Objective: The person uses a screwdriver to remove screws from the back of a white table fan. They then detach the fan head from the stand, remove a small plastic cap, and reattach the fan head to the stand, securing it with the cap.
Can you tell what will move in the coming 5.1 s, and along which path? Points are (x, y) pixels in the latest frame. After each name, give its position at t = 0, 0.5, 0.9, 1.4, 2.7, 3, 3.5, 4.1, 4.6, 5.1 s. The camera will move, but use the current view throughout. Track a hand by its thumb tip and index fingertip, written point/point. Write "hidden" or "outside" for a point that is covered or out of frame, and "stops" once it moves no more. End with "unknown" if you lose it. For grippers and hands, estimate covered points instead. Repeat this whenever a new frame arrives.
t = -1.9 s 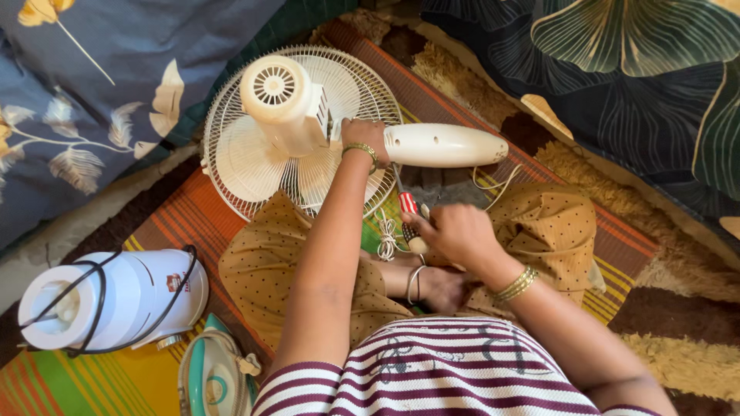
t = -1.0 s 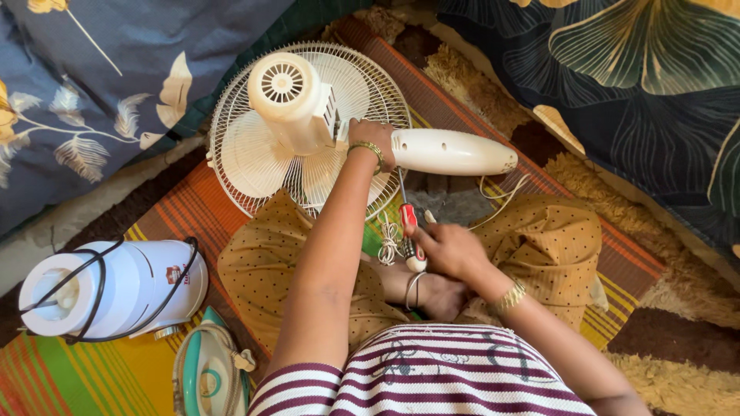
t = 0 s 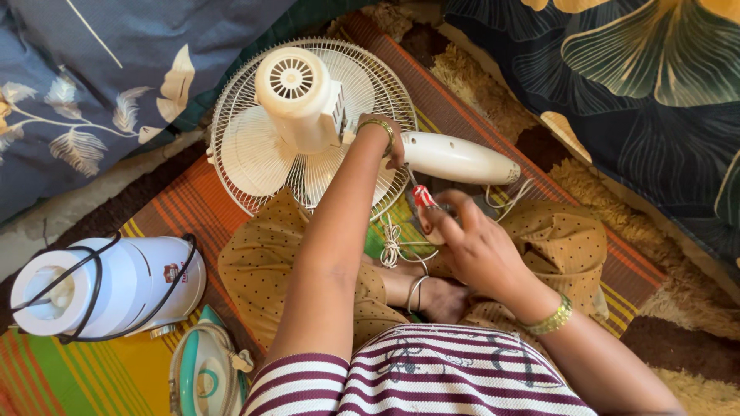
screwdriver with red, white and black handle: (422, 198) (436, 186) (426, 193) (443, 198) (414, 185) (410, 184) (425, 187) (422, 185) (415, 189) (423, 187)
right hand: (437, 241)/(426, 208) (445, 194)/(479, 211) (430, 227)/(433, 200) (452, 231)/(461, 206) (415, 213)/(422, 196) (417, 215)/(421, 186) (421, 199)/(458, 199) (464, 220)/(442, 187) (435, 223)/(411, 196) (424, 209)/(462, 202)

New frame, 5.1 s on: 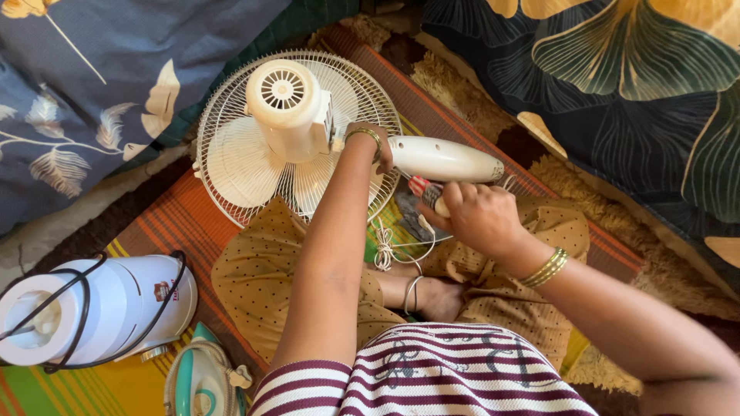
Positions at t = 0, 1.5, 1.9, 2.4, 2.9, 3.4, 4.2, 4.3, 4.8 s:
screwdriver with red, white and black handle: (420, 187) (410, 189) (406, 197) (414, 191) (401, 192) (410, 188) (410, 181) (413, 180) (433, 226)
right hand: (422, 209)/(459, 200) (439, 230)/(401, 216) (428, 236)/(417, 219) (451, 253)/(404, 234) (421, 220)/(404, 210) (443, 238)/(409, 239) (403, 196)/(437, 186) (409, 191)/(442, 184) (437, 241)/(451, 225)

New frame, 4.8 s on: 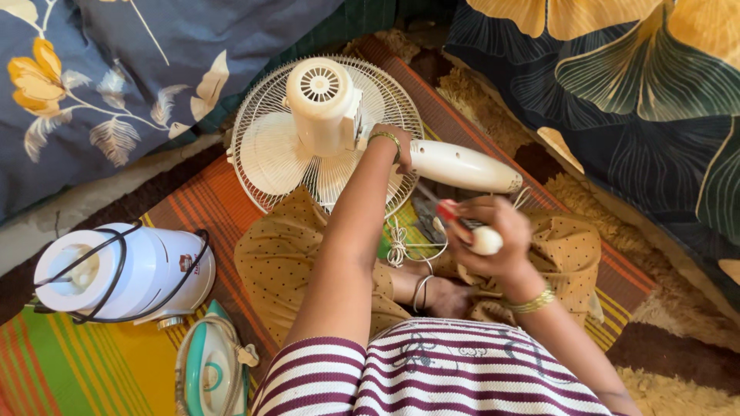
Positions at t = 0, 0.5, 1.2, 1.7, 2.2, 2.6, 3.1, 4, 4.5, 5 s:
white table fan: (354, 139) (351, 124) (348, 131) (355, 136) stops
screwdriver with red, white and black handle: (447, 211) (561, 170) (534, 159) (530, 163) (536, 161) (541, 161) (541, 162) (468, 193) (442, 184) (431, 178)
left hand: (394, 173)/(401, 154) (441, 202)/(451, 187) (444, 207)/(444, 210) (442, 211)/(443, 210) (450, 202)/(454, 196) (419, 149)/(418, 144) (420, 149)/(416, 142) (408, 170)/(398, 160) (403, 164)/(392, 154) (404, 168)/(389, 155)
right hand: (449, 227)/(464, 211) (597, 166)/(581, 164) (565, 156)/(555, 154) (559, 160)/(548, 158) (568, 158)/(556, 158) (575, 159)/(561, 158) (574, 159)/(561, 158) (483, 227)/(500, 199) (446, 209)/(462, 190) (431, 204)/(445, 185)

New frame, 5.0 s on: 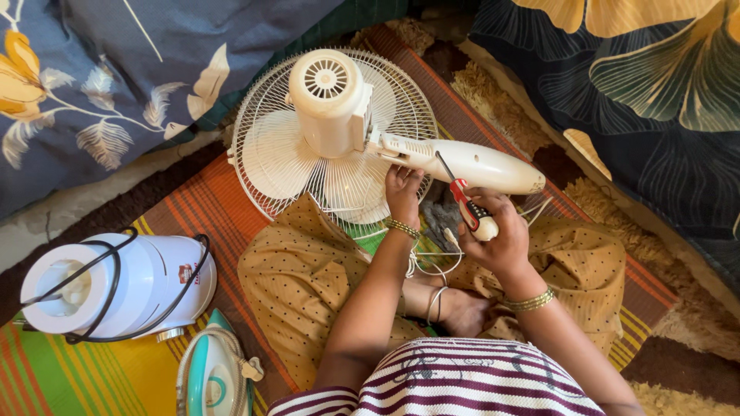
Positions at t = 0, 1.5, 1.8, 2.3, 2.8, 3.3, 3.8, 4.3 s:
screwdriver with red, white and black handle: (460, 193) (458, 168) (464, 171) (463, 173) (466, 170) (462, 165) stops
left hand: (421, 172)/(404, 158) (443, 166)/(448, 158) (443, 162)/(440, 157) (439, 160)/(437, 156) (442, 163)/(434, 143) (439, 157)/(438, 151) stops
right hand: (459, 220)/(477, 201) (464, 196)/(495, 188) (473, 202)/(509, 171) (471, 198)/(512, 199) (470, 189)/(515, 198) (467, 201)/(501, 187) (481, 207)/(491, 176) (484, 201)/(497, 168)

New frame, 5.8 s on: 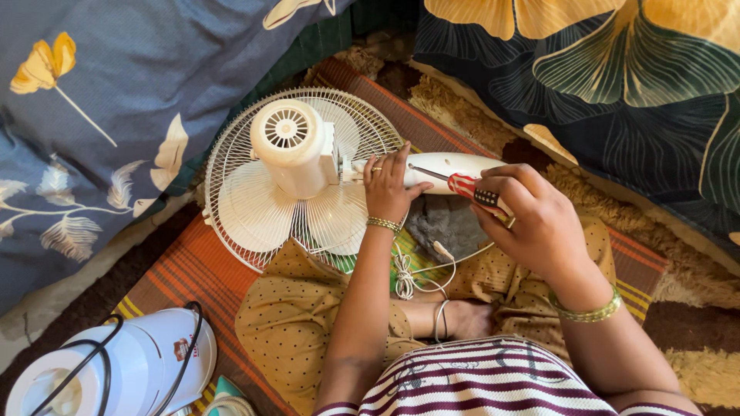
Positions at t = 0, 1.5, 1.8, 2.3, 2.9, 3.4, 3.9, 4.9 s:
white table fan: (338, 172) (341, 168) (347, 168) (358, 168) (363, 177) (351, 169) stops
left hand: (433, 186)/(406, 142) (434, 186)/(408, 144) (426, 180)/(414, 149) (442, 186)/(450, 159) (459, 175)/(440, 162) (424, 196)/(405, 150) (425, 171)/(425, 153) (418, 170)/(420, 165)
right hand: (478, 211)/(484, 187) (463, 189)/(487, 169) (470, 227)/(468, 224) (467, 202)/(487, 171) (474, 197)/(492, 162) (477, 198)/(482, 200) (454, 206)/(456, 171) (465, 214)/(469, 190)

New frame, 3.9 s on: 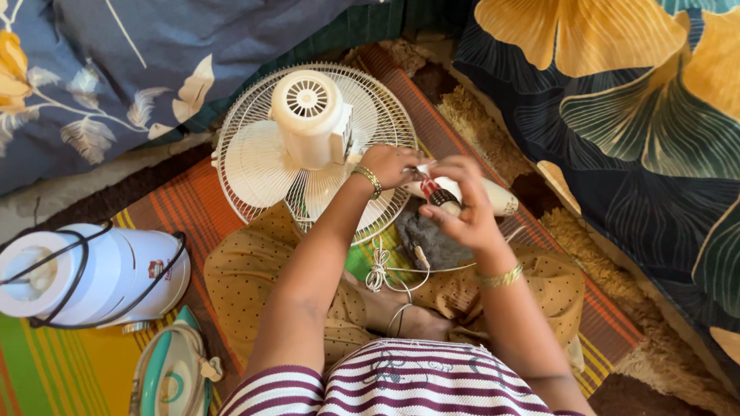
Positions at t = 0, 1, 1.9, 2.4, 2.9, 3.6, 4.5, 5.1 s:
screwdriver with red, white and black handle: (430, 188) (429, 187) (464, 198) (440, 194) (419, 190) (429, 188) (435, 188) (440, 180)
right hand: (425, 208)/(435, 176) (434, 219)/(439, 196) (480, 228)/(496, 229) (458, 226)/(462, 224) (421, 217)/(421, 215) (434, 203)/(464, 191) (449, 222)/(455, 194) (454, 211)/(486, 185)

